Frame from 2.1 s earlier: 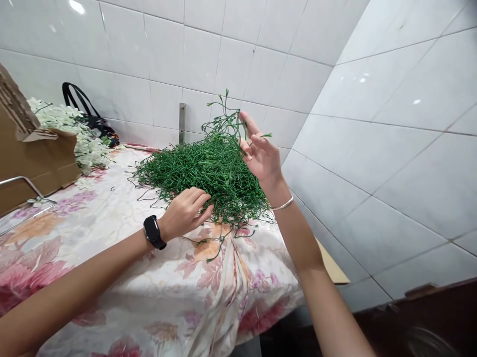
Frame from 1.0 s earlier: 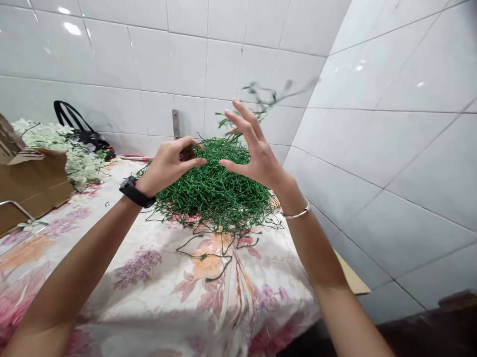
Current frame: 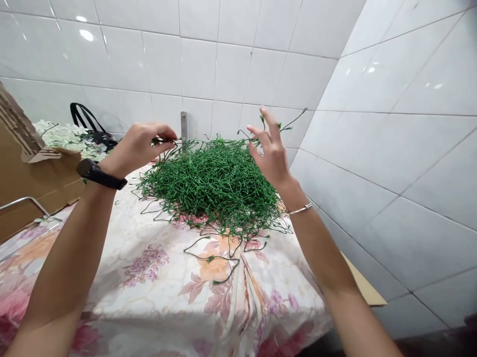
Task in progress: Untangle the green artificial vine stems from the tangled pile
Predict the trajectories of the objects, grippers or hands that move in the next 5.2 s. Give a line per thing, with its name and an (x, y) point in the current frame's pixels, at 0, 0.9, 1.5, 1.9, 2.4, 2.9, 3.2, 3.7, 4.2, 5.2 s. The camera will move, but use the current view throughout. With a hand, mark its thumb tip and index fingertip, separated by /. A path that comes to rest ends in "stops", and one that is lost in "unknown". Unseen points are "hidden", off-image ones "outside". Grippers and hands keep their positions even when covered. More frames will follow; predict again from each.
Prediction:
green artificial vine stem: (215, 145) (199, 146) (203, 135) (209, 128) (224, 117) (249, 138) (294, 156) (252, 180) (216, 155) (214, 152)
left hand: (177, 145)/(180, 142) (142, 134)/(144, 129) (125, 125)/(127, 121) (119, 114)/(120, 110) (123, 111)/(119, 102) (150, 127)/(144, 115) (97, 82)/(144, 111) (160, 126)/(162, 116) (207, 141)/(202, 155) (199, 145)/(205, 144)
right hand: (255, 145)/(245, 125) (258, 158)/(256, 155) (281, 138)/(280, 145) (313, 117)/(313, 120) (337, 103)/(337, 113) (380, 94)/(372, 81) (447, 79)/(424, 52) (378, 96)/(313, 78) (300, 108)/(259, 86) (262, 128)/(243, 129)

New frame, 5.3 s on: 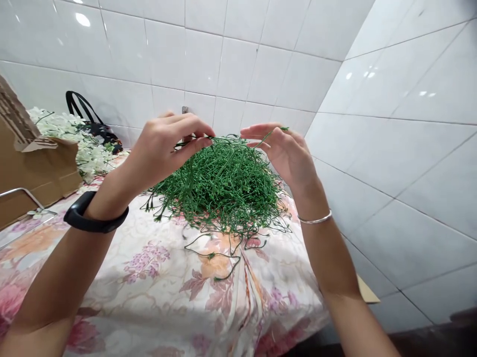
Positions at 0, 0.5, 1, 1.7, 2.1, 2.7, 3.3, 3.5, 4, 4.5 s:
green artificial vine stem: (224, 149) (228, 148) (217, 160) (212, 172) (216, 172) (219, 178) (223, 206) (221, 219) (222, 224) (223, 229)
left hand: (210, 141)/(216, 142) (212, 146)/(218, 142) (207, 151)/(213, 128) (203, 143)/(211, 125) (214, 138)/(214, 137) (227, 163)/(225, 155) (223, 202)/(228, 200) (219, 218)/(223, 215) (218, 228)/(228, 213) (225, 241)/(231, 215)
right hand: (274, 129)/(253, 130) (262, 142)/(256, 139) (270, 139)/(264, 135) (247, 156)/(241, 137) (240, 154)/(233, 155) (235, 158)/(227, 159) (239, 193)/(231, 200) (235, 216)/(225, 215) (234, 225)/(226, 228) (232, 234)/(227, 239)

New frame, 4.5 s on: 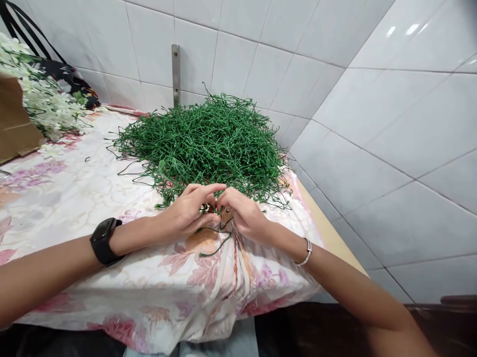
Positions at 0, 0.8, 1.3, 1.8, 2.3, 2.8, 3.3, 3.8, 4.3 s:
green artificial vine stem: (215, 201) (217, 203) (219, 207) (222, 195) (217, 196) (204, 189) (201, 195) (199, 200) (206, 200)
left hand: (217, 215)/(226, 185) (216, 208)/(217, 203) (215, 216)/(223, 216) (207, 200)/(217, 183) (208, 205)/(215, 177) (195, 188)/(201, 161) (199, 190)/(207, 172) (200, 195)/(198, 193) (204, 197)/(205, 194)
right hand: (226, 207)/(220, 212) (224, 208)/(218, 206) (233, 188)/(235, 214) (270, 164)/(254, 172) (240, 181)/(234, 178) (217, 174)/(211, 166) (208, 191)/(209, 189) (208, 205)/(212, 205) (211, 203)/(214, 201)

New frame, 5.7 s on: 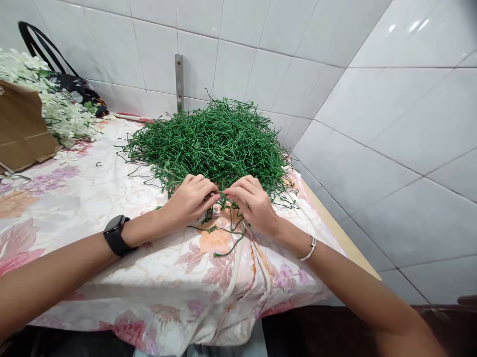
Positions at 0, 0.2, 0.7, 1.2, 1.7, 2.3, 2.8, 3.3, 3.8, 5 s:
green artificial vine stem: (221, 198) (221, 199) (221, 199) (221, 205) (225, 202) (225, 212) (229, 217) (228, 224) (230, 225) (224, 197)
left hand: (218, 198)/(217, 196) (216, 196)/(221, 196) (218, 200)/(220, 197) (218, 201)/(221, 205) (220, 200)/(231, 191) (218, 213)/(231, 215) (219, 215)/(231, 222) (225, 224)/(232, 233) (227, 226)/(232, 234) (215, 186)/(214, 165)
right hand: (230, 197)/(224, 194) (228, 198)/(224, 199) (229, 199)/(223, 198) (229, 200)/(224, 206) (235, 190)/(228, 192) (235, 205)/(233, 211) (235, 212)/(235, 216) (239, 222)/(240, 228) (241, 222)/(244, 228) (250, 172)/(243, 167)

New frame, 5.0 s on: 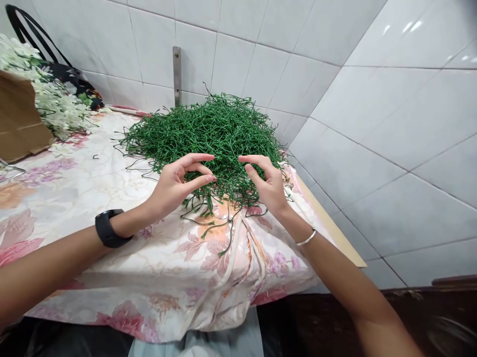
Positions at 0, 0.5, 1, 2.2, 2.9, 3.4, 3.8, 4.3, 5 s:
green artificial vine stem: (222, 188) (219, 194) (223, 188) (225, 191) (222, 199) (221, 198) (226, 198) (225, 197) (227, 205)
left hand: (214, 177)/(213, 157) (219, 192)/(219, 161) (212, 181)/(218, 167) (215, 186)/(218, 180) (221, 199)/(220, 193) (221, 196)/(216, 190) (220, 198)/(222, 196) (219, 191)/(223, 189) (225, 204)/(229, 210)
right hand: (248, 165)/(241, 160) (229, 191)/(228, 193) (238, 181)/(236, 180) (240, 179)/(239, 182) (227, 193)/(223, 191) (231, 190)/(225, 192) (232, 191)/(227, 195) (232, 191)/(227, 189) (235, 205)/(233, 202)

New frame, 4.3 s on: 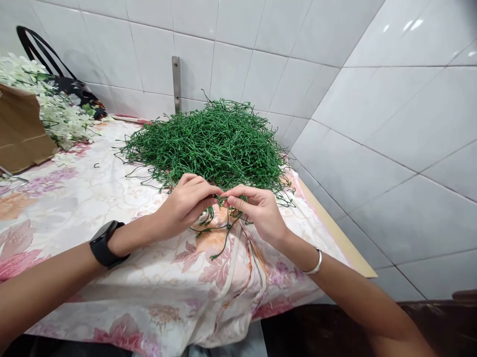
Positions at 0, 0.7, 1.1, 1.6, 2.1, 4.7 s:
green artificial vine stem: (222, 204) (223, 214) (221, 218) (231, 200) (233, 201) hidden
left hand: (216, 199)/(221, 196) (221, 213)/(225, 219) (218, 219)/(220, 228) (216, 200)/(221, 195) (217, 209)/(225, 193) (227, 212)/(244, 200)
right hand: (229, 199)/(224, 197) (231, 213)/(230, 211) (233, 222)/(238, 226) (264, 173)/(260, 167) (260, 169)/(255, 162) (124, 227)/(98, 212)

